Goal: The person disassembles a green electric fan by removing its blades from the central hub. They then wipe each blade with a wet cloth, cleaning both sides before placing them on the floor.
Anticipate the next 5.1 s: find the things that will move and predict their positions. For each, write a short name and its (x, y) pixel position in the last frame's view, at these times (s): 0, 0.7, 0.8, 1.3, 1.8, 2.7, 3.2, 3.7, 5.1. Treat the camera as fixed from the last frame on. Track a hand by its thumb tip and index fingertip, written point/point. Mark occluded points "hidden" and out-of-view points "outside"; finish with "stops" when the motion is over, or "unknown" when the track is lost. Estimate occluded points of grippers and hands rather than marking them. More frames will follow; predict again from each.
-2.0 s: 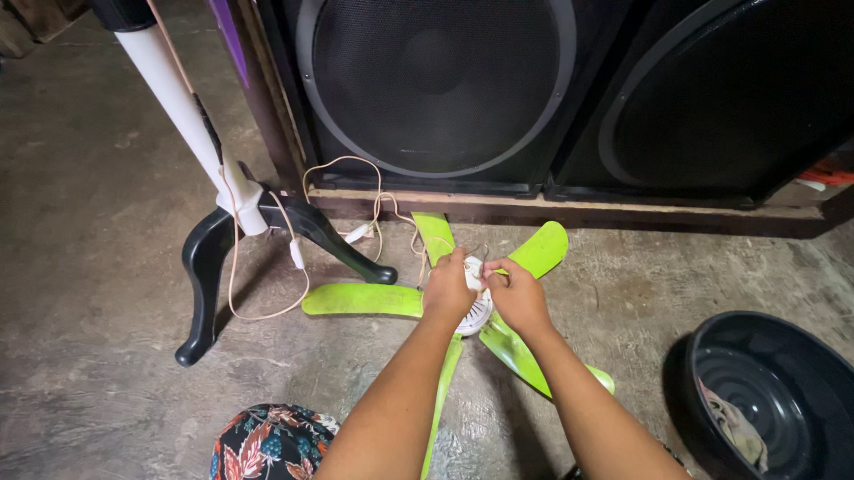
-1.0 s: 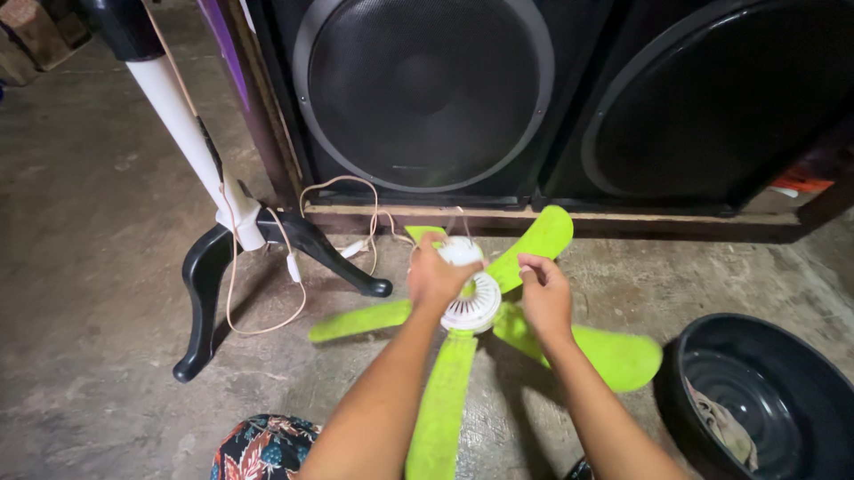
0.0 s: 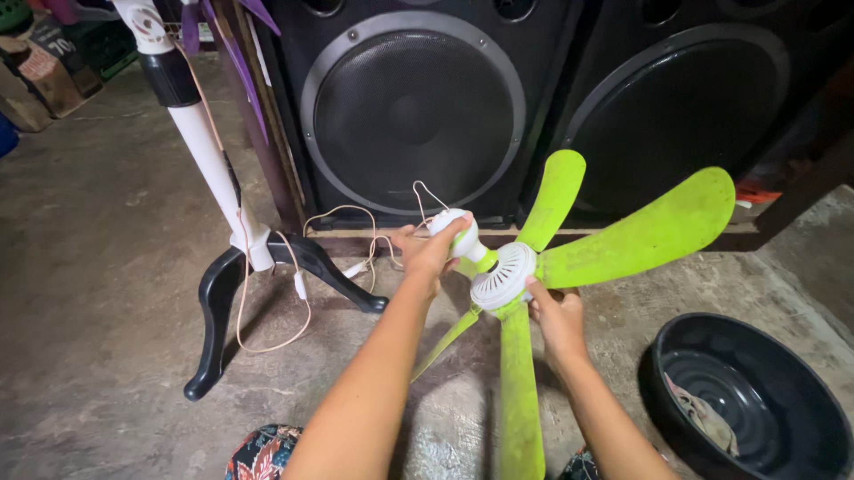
white fan motor body with hook and cord: (487, 263) (497, 266) (488, 271) (465, 255) (466, 243) (469, 224) (479, 181) (467, 196) (398, 213)
green fan blade: (640, 236) (657, 236) (637, 215) (603, 188) (636, 221) (649, 228) (620, 294) (562, 373) (484, 360)
green fan blade: (552, 199) (555, 211) (552, 210) (527, 197) (519, 163) (523, 152) (547, 137) (583, 186) (533, 197)
green fan blade: (447, 341) (465, 335) (477, 336) (443, 338) (404, 340) (384, 324) (300, 208) (325, 185) (298, 197)
green fan blade: hidden hidden hidden hidden (393, 221) (392, 201) (394, 92) (449, 89) (412, 112)
green fan blade: (519, 396) (544, 397) (527, 392) (493, 375) (512, 385) (512, 378) (433, 369) (337, 340) (311, 349)
left hand: (466, 222)/(412, 227) (497, 234)/(478, 230) (511, 255)/(449, 257) (502, 255)/(451, 254) (511, 255)/(438, 230) (504, 234)/(454, 208) (495, 185)/(482, 145) (486, 198)/(469, 174) (422, 210)/(393, 196)
right hand: (529, 278)/(533, 276) (559, 276)/(550, 281) (549, 274)/(544, 274) (520, 264)/(520, 257) (523, 246)/(525, 243) (535, 244)/(539, 239) (526, 297)/(502, 306) (497, 255)/(483, 254) (521, 261)/(514, 260)

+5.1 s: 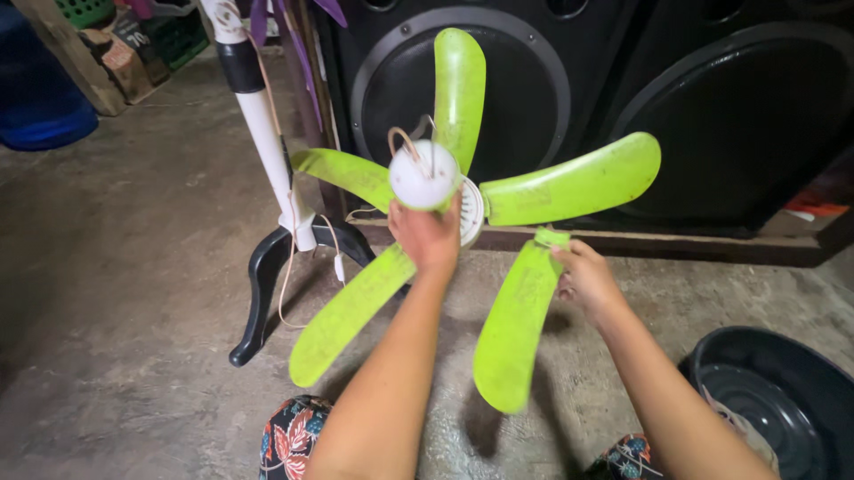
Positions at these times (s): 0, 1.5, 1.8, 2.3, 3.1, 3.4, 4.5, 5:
white fan motor body with hook and cord: (438, 195) (469, 242) (475, 227) (521, 199) (491, 163) (485, 162) (463, 201) (487, 249)
green fan blade: (516, 323) (545, 330) stops
green fan blade: (574, 185) (567, 263) (635, 311) (646, 376) (575, 374) (553, 381) (553, 303) (555, 328)
green fan blade: (346, 173) (364, 185) (386, 134) (519, 90) (556, 97) (576, 91) (523, 114) (543, 180)
green fan blade: (459, 96) (489, 139) (537, 129) (658, 166) (658, 193) (688, 192) (603, 194) (607, 253)
green fan blade: (348, 316) (346, 340) (323, 283) (380, 185) (394, 139) (403, 133) (364, 176) (402, 214)
left hand: (461, 193)/(435, 177) (494, 245)/(469, 222) (497, 241)/(481, 206) (549, 213)/(517, 169) (504, 161)/(488, 151) (500, 157)/(483, 153) (478, 195)/(452, 177) (500, 246)/(486, 226)
right hand: (555, 251)/(548, 250) (567, 238)/(562, 225) (506, 262)/(513, 226) (546, 258)/(550, 249) (505, 242)/(495, 239) (504, 241)/(499, 239) (589, 292)/(586, 295) (584, 350)/(582, 353)

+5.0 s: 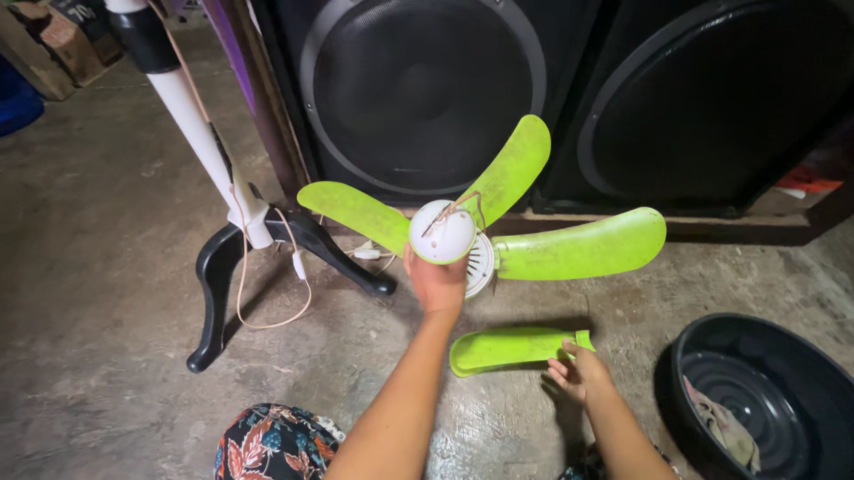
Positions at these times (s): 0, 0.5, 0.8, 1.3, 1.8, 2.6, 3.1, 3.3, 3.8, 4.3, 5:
white fan motor body with hook and cord: (452, 247) (451, 244) (422, 223) (425, 207) (418, 214) (417, 241) (422, 253) (428, 258) (429, 258) (402, 231) (395, 214)
green fan blade: (518, 347) (516, 393) stops
green fan blade: (510, 169) (514, 176) (497, 154) (524, 188) (549, 286) (551, 302) (538, 341) (532, 336) (516, 427) stops
green fan blade: (582, 248) (575, 260) (577, 223) (547, 291) (514, 335) (484, 395) (481, 382) (484, 377) (493, 397) (489, 386) (495, 408)
green fan blade: (355, 212) (354, 204) (338, 202) (339, 136) (352, 132) (433, 124) (426, 134) (429, 140) (428, 143) (391, 118) (424, 117)
left hand: (467, 243)/(450, 222) (463, 244)/(447, 223) (436, 212)/(415, 196) (438, 206)/(432, 174) (437, 217)/(402, 190) (436, 234)/(427, 212) (441, 256)/(429, 229) (450, 262)/(433, 237) (446, 258)/(434, 237) (416, 221)/(402, 197) (404, 202)/(387, 197)
right hand: (564, 341)/(563, 344) (561, 325)/(553, 317) (561, 279)/(541, 277) (504, 236)/(495, 223) (462, 268)/(472, 259) (541, 249)/(538, 244) (533, 312)/(533, 305) (532, 316)/(531, 312) (480, 299)/(475, 290) (435, 291)/(431, 296) (432, 288)/(434, 291)

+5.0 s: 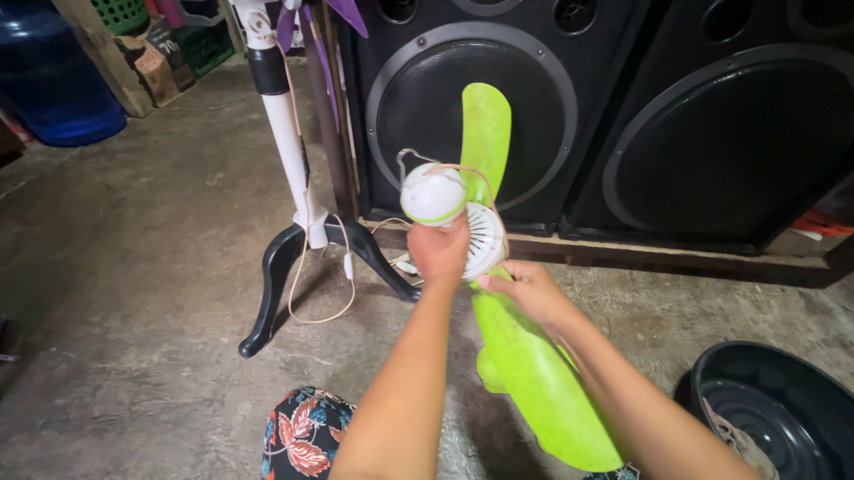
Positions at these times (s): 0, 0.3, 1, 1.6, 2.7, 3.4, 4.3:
white fan motor body with hook and cord: (454, 217) (463, 219) (481, 216) (492, 211) (483, 253) (493, 267) (482, 234)
green fan blade: (540, 380) (555, 380) (572, 379) (567, 359) (544, 350) (501, 349) (501, 349)
green fan blade: (486, 139) (499, 140) (520, 131) (507, 110) (537, 208) (542, 224) (551, 356)
left hand: (463, 207)/(447, 203) (471, 203)/(456, 197) (491, 199)/(471, 193) (508, 208)/(484, 190) (505, 252)/(492, 227) (512, 270)/(504, 239) (496, 233)/(479, 216)
right hand: (483, 282)/(482, 286) (494, 282)/(492, 283) (516, 281)/(513, 284) (511, 272)/(508, 272) (601, 340)/(597, 340) (575, 271)/(575, 255) (505, 286)/(505, 288)

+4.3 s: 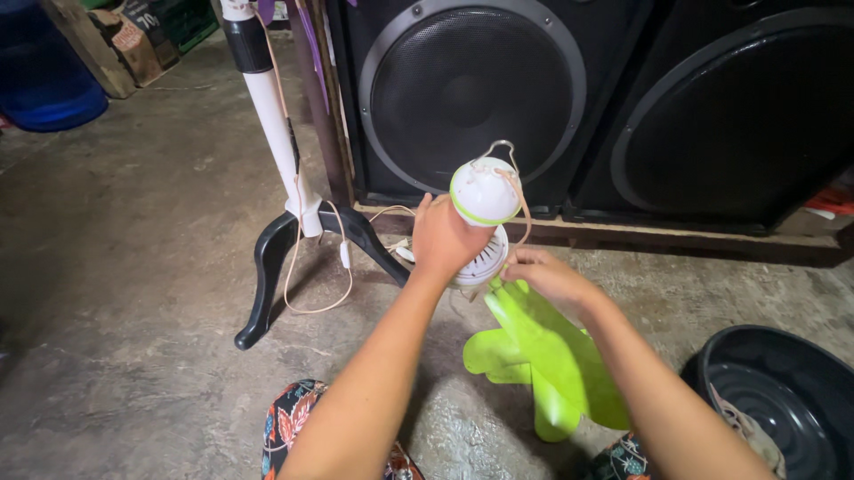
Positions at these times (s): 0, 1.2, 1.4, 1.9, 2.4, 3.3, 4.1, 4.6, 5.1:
white fan motor body with hook and cord: (480, 220) (466, 199) (471, 216) (461, 219) (457, 235) (434, 286) (434, 301) stops
green fan blade: (554, 349) (531, 310) (529, 311) (537, 337) stops
grey wet cloth: (753, 439) (753, 439) (753, 439) (753, 439) (753, 439) (753, 439) (753, 439) (753, 439) (710, 390)
left hand: (495, 219)/(477, 201) (481, 193)/(464, 185) (482, 213)/(465, 203) (470, 213)/(456, 207) (466, 231)/(454, 233) (454, 303)/(429, 284) (449, 318)/(403, 309) (616, 320)/(584, 305) (712, 330)/(697, 344)
right hand: (505, 273)/(505, 275) (556, 243)/(565, 246) (578, 267)/(580, 267) (598, 325)/(599, 326) (481, 314)/(482, 295) (508, 252)/(507, 243) (543, 264)/(549, 243) (721, 350)/(723, 338) (687, 399)/(685, 382)

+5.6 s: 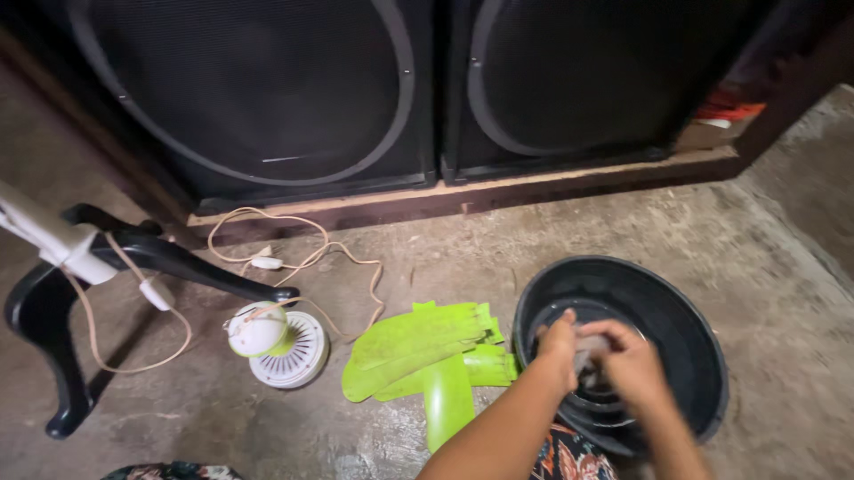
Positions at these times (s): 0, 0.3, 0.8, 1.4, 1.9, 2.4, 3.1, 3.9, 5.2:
grey wet cloth: (591, 355) (606, 291) (607, 278) (615, 301) (631, 321) (623, 307) (620, 292) (375, 322) (314, 399)
left hand: (570, 310)/(556, 323) (594, 264)/(595, 272) (569, 258)/(591, 265) (551, 260)/(586, 281) (574, 257)/(599, 290) (607, 259)/(616, 270) (608, 237)/(591, 263) (378, 253)/(388, 240) (330, 278)/(403, 300)
right hand: (596, 359)/(584, 335) (624, 308)/(616, 274) (606, 277)/(605, 258) (647, 264)/(630, 277) (680, 288)/(658, 305) (658, 287)/(647, 280) (665, 260)/(655, 266) (407, 247)/(376, 233) (381, 293)/(365, 274)

